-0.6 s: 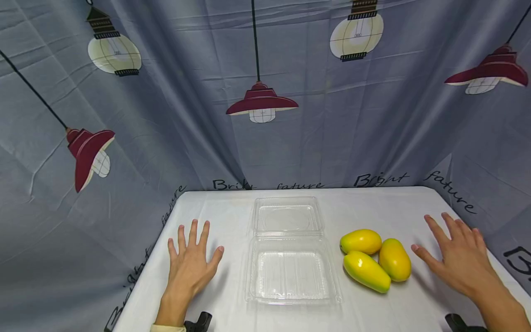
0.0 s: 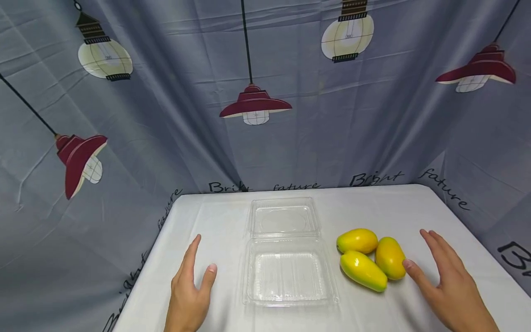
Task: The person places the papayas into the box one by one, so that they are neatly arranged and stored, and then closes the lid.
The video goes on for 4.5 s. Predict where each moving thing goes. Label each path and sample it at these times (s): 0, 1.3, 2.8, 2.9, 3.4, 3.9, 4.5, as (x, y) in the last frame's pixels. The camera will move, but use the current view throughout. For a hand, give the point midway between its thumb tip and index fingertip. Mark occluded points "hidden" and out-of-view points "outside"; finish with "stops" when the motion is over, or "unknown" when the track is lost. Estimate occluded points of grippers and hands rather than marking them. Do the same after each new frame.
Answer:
yellow papaya: (391, 258) (391, 258) (397, 257) (398, 254) (370, 249) (319, 245) (277, 260)
left hand: (211, 248) (255, 252) stops
right hand: (424, 243) (405, 245) (405, 250) (406, 248) (380, 243) (327, 241) (282, 256)

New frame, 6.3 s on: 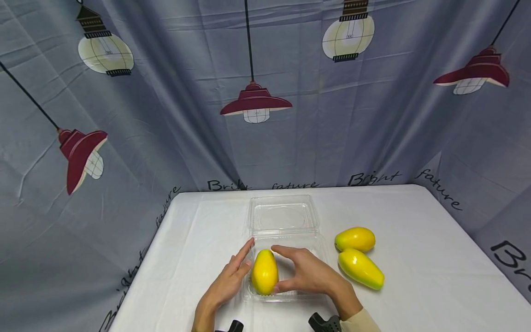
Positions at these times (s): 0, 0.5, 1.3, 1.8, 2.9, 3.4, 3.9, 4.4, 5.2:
yellow-green papaya: (361, 268) (361, 268) (361, 268) (361, 268) (361, 268) (359, 266) (362, 265) (347, 255) (301, 271)
right hand: (277, 269) (294, 267) (340, 258) (373, 263) (376, 272) (375, 273) (378, 269) (364, 260) (316, 270)

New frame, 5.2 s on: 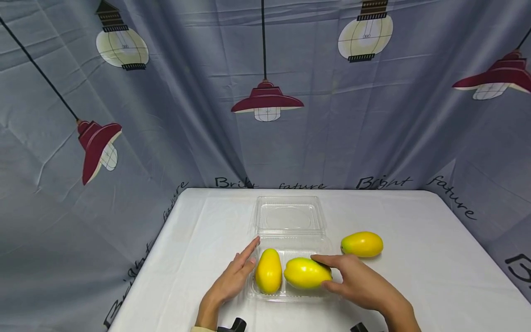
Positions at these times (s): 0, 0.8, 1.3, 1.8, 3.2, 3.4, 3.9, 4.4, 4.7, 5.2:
right hand: (322, 272) (315, 281) (316, 281) (319, 277) (387, 248) (391, 247) (387, 244) (377, 243) stops

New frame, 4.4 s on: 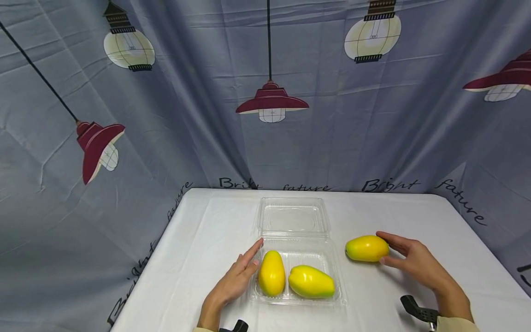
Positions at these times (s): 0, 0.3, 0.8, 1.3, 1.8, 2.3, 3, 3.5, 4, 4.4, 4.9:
yellow papaya: (367, 248) (366, 248) (368, 245) (358, 242) (336, 244) (314, 250) (307, 255) (303, 257) stops
right hand: (382, 247) (381, 247) (384, 245) (375, 241) (353, 244) (331, 249) (319, 255) (316, 256) (321, 251) (339, 229) (334, 230)

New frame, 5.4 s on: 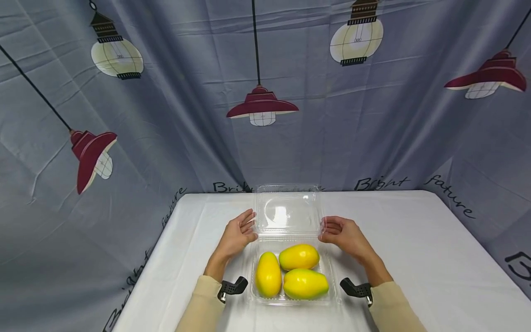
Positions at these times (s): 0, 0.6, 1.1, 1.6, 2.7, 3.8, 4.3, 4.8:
clear plastic clamshell box: (290, 248) (291, 247) (293, 252) (293, 257) (295, 266) (297, 278) (297, 279) (295, 273)
left hand: (259, 223) (254, 211) (257, 222) (258, 229) (258, 235) (254, 255) (255, 258) (256, 274)
right hand: (326, 230) (329, 223) (333, 231) (334, 235) (330, 241) (353, 262) (351, 291) (347, 291)

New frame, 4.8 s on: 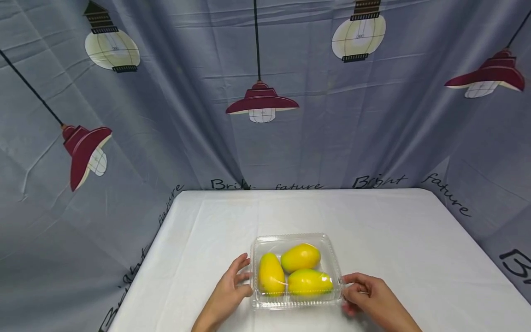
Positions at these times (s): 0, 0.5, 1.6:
left hand: (256, 273) (258, 288) (260, 298)

